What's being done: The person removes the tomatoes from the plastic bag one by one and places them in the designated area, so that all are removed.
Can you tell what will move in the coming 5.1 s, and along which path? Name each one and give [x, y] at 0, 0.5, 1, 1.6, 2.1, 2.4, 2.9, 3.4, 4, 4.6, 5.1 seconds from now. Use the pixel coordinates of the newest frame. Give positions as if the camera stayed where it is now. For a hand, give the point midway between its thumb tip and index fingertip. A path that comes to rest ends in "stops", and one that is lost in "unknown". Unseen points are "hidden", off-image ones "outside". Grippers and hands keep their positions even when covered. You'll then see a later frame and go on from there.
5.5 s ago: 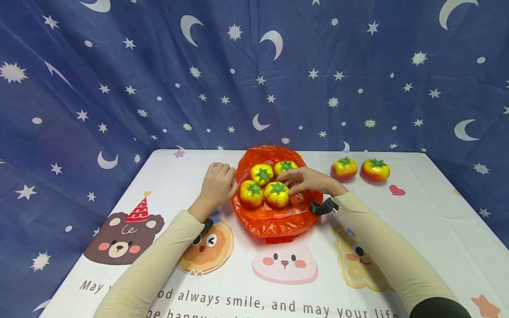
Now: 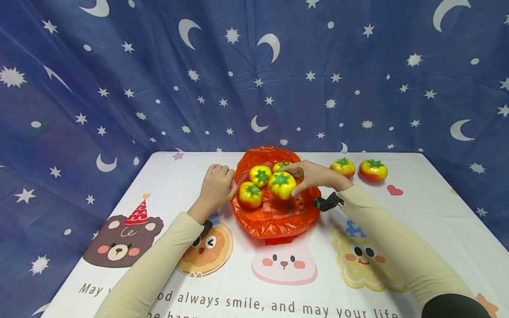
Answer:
yellow-red tomato: [282, 185] [287, 178] [299, 173] [322, 167] [338, 163] [350, 161] [371, 158] [389, 160] [403, 166] [410, 175] [411, 178]
right hand: [282, 182] [287, 176] [300, 170] [322, 165] [339, 160] [351, 158] [373, 157] [393, 158] [405, 164] [412, 172] unknown

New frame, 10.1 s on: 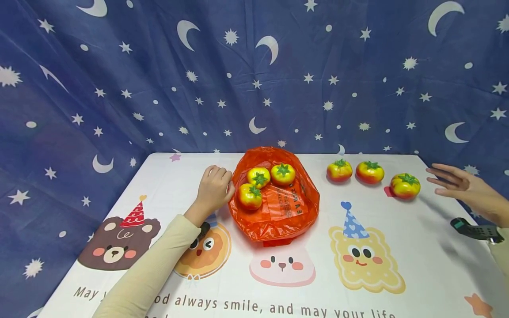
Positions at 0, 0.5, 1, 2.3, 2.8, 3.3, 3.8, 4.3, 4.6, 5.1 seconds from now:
right hand: [429, 175] [413, 167] [386, 162] [307, 155] [294, 157] [290, 160] [287, 166] stops

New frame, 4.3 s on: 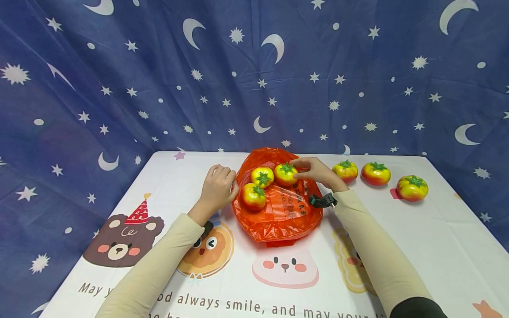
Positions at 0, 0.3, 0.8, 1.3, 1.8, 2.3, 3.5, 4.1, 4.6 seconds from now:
right hand: [291, 170] [290, 170] [289, 168] [289, 170] [287, 172] [287, 176] [289, 179] stops

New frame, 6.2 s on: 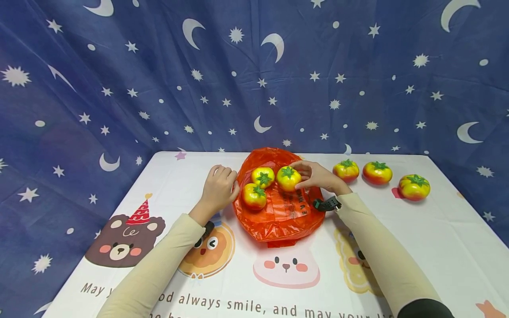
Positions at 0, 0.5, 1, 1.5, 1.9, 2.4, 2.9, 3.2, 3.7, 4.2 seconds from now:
yellow-red tomato: [289, 178] [290, 174] [291, 168] [293, 160] [299, 155] [311, 151] [327, 150] [338, 152] [349, 154] [361, 157]
right hand: [291, 177] [292, 173] [293, 166] [295, 159] [300, 154] [313, 150] [329, 149] [339, 150] [351, 152] [364, 157]

